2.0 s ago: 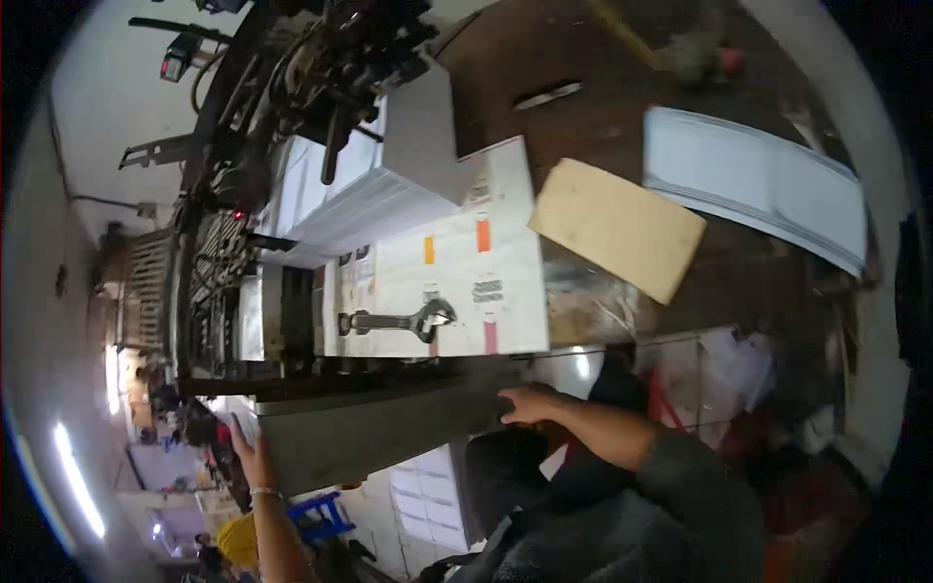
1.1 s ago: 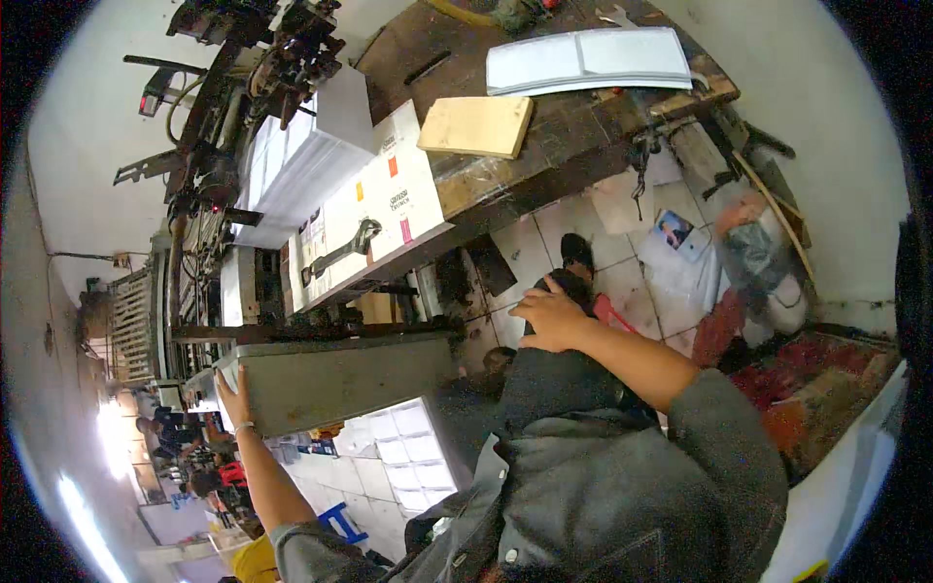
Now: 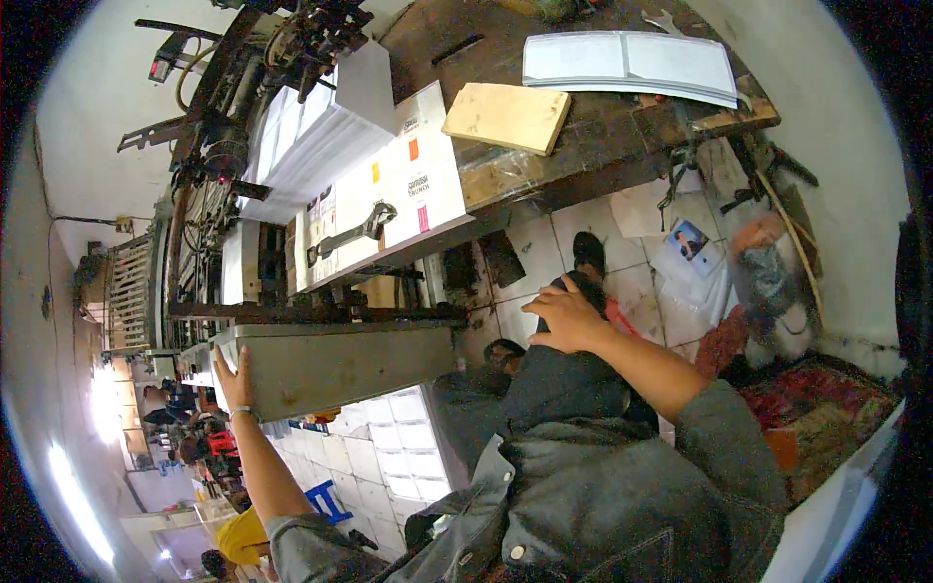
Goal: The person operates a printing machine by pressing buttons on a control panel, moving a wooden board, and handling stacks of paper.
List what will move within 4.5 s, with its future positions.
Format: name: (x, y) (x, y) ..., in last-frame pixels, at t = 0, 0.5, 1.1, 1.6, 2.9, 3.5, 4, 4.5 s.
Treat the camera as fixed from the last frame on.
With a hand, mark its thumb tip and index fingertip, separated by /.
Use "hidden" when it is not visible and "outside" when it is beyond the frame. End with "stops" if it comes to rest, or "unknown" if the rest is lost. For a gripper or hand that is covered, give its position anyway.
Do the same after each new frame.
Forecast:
right hand: (533, 344)/(528, 309) (534, 342)/(527, 307) (531, 342)/(526, 308) (531, 341)/(527, 308) (523, 339)/(520, 302) (527, 355)/(526, 340) (528, 346)/(527, 331) (527, 320)/(529, 293)

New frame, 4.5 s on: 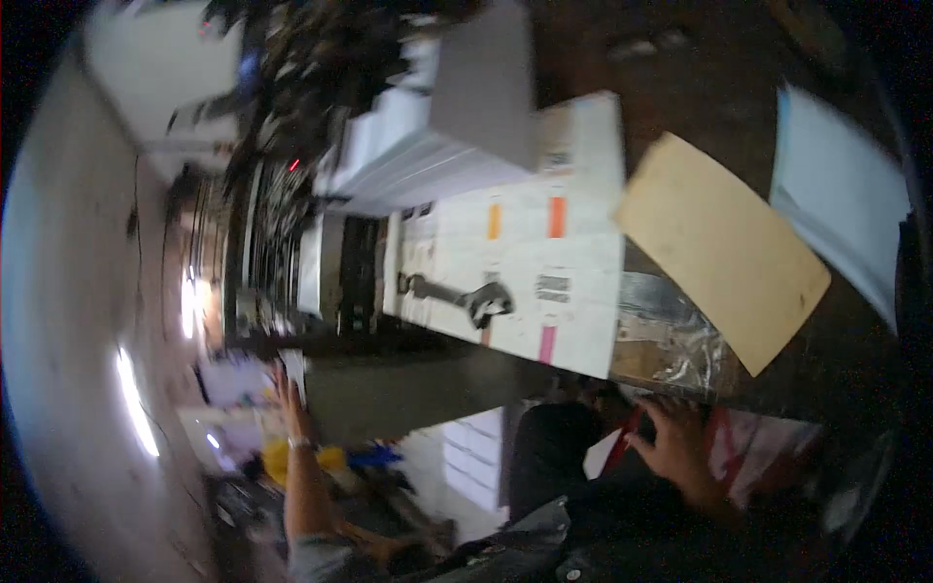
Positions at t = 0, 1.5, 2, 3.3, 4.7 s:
left hand: (304, 393)/(289, 372) (333, 384)/(297, 353) (286, 398)/(297, 387) (269, 357)/(265, 348) (292, 333)/(291, 325)
right hand: (627, 437)/(642, 402) (626, 421)/(626, 398) (285, 373)/(289, 361) (350, 395)/(336, 381) (340, 401)/(325, 393)

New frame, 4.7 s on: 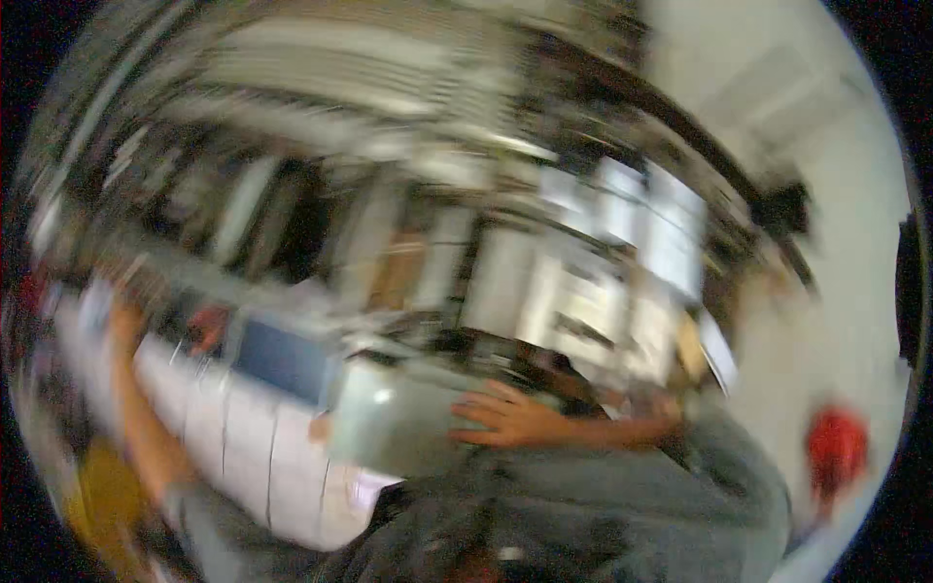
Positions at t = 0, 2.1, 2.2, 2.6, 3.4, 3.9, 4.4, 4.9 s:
right hand: (489, 437)/(457, 435) (491, 443)/(466, 442) (496, 442)/(468, 441) (504, 449)/(477, 448) (506, 411)/(480, 409) (481, 450)/(452, 409) (512, 471)/(506, 452) (538, 428)/(534, 414)

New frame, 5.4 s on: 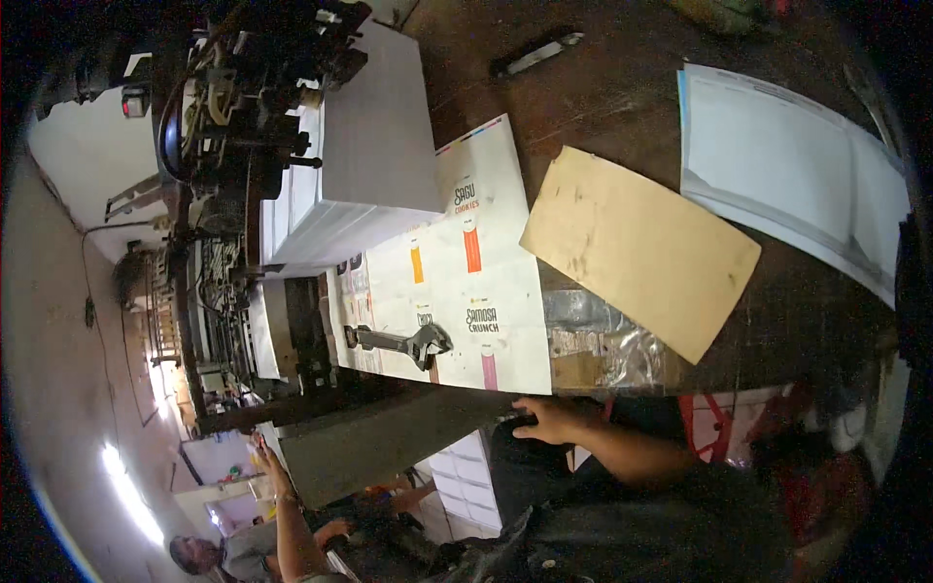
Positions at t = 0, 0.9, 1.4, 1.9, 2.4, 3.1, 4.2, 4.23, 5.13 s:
left hand: (264, 443)/(255, 433) (289, 435)/(268, 429) (293, 436)/(265, 426) (286, 448)/(271, 443) (255, 412)/(247, 413) (253, 398)/(247, 393) (261, 400)/(257, 398) stops
right hand: (513, 433)/(516, 403) (559, 415)/(558, 397) (468, 449)/(460, 432) (274, 441)/(264, 426) (302, 450)/(284, 423) (228, 403)/(226, 392) (256, 395)/(253, 379) (257, 394)/(254, 379) (248, 401)/(240, 381)

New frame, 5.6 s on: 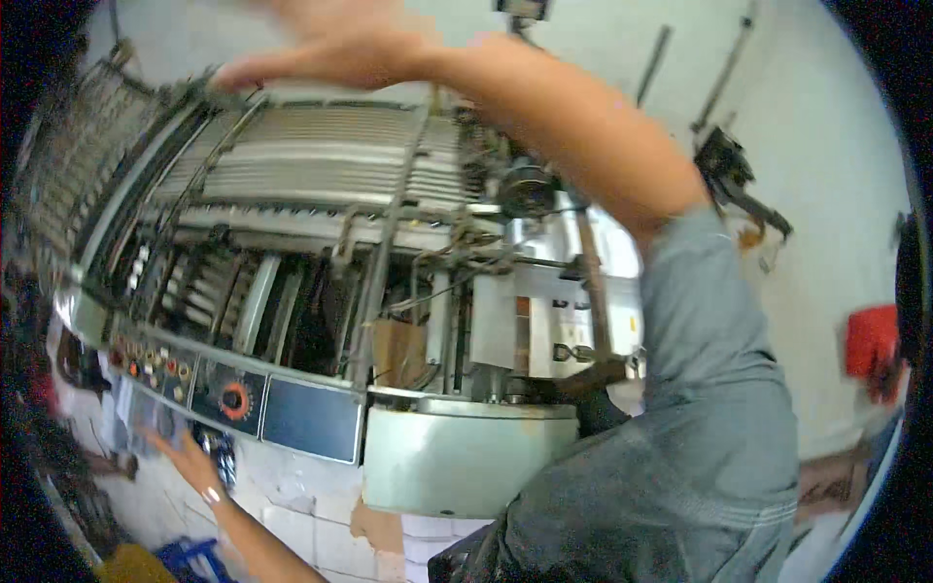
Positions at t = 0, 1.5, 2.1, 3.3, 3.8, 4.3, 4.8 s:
left hand: (178, 430)/(143, 425) (410, 484)/(366, 467) (461, 496)/(400, 493) (476, 444)/(407, 457) (550, 447)/(501, 465) (588, 499)/(549, 510) (558, 488)/(525, 493)
right hand: (224, 97)/(228, 10) (610, 445)/(608, 425) (619, 433)/(612, 421) (603, 436)/(599, 423) (603, 435)/(598, 420) (606, 439)/(596, 425) (594, 436)/(583, 431)

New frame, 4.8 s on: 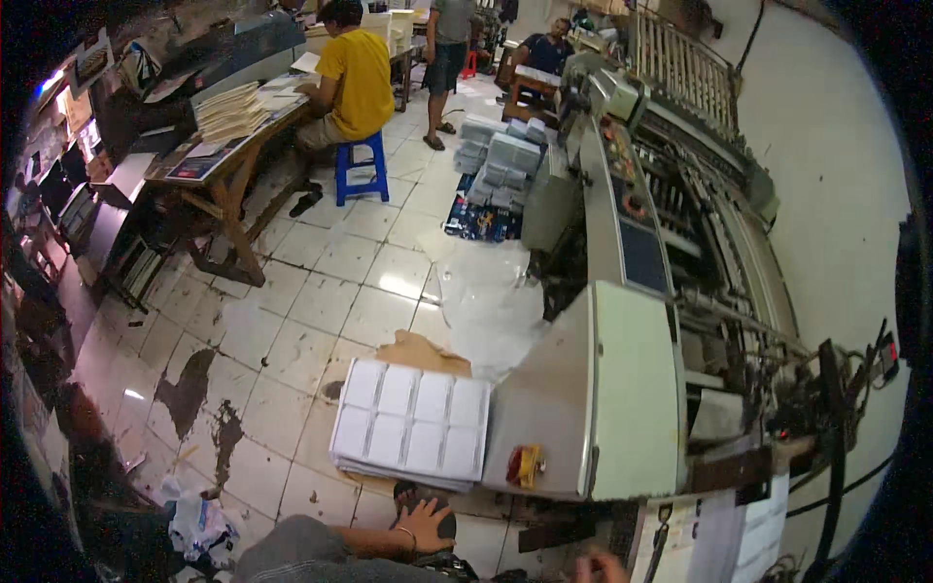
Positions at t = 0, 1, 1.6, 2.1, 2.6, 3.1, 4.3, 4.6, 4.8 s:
left hand: (455, 542)/(450, 507) (598, 159)/(592, 144) (612, 154)/(613, 148) (582, 136)/(588, 129) (599, 126)/(598, 118) (592, 140)/(590, 136) (617, 402)/(608, 317) (605, 436)/(619, 370) (590, 431)/(610, 377)
right hand: (579, 560)/(584, 547) (597, 315)/(644, 285) (599, 308)/(642, 286) (588, 302)/(642, 273) (596, 306)/(634, 283) (586, 308)/(624, 279) (624, 276)/(655, 269) (686, 424)/(701, 378) outside/(580, 559)

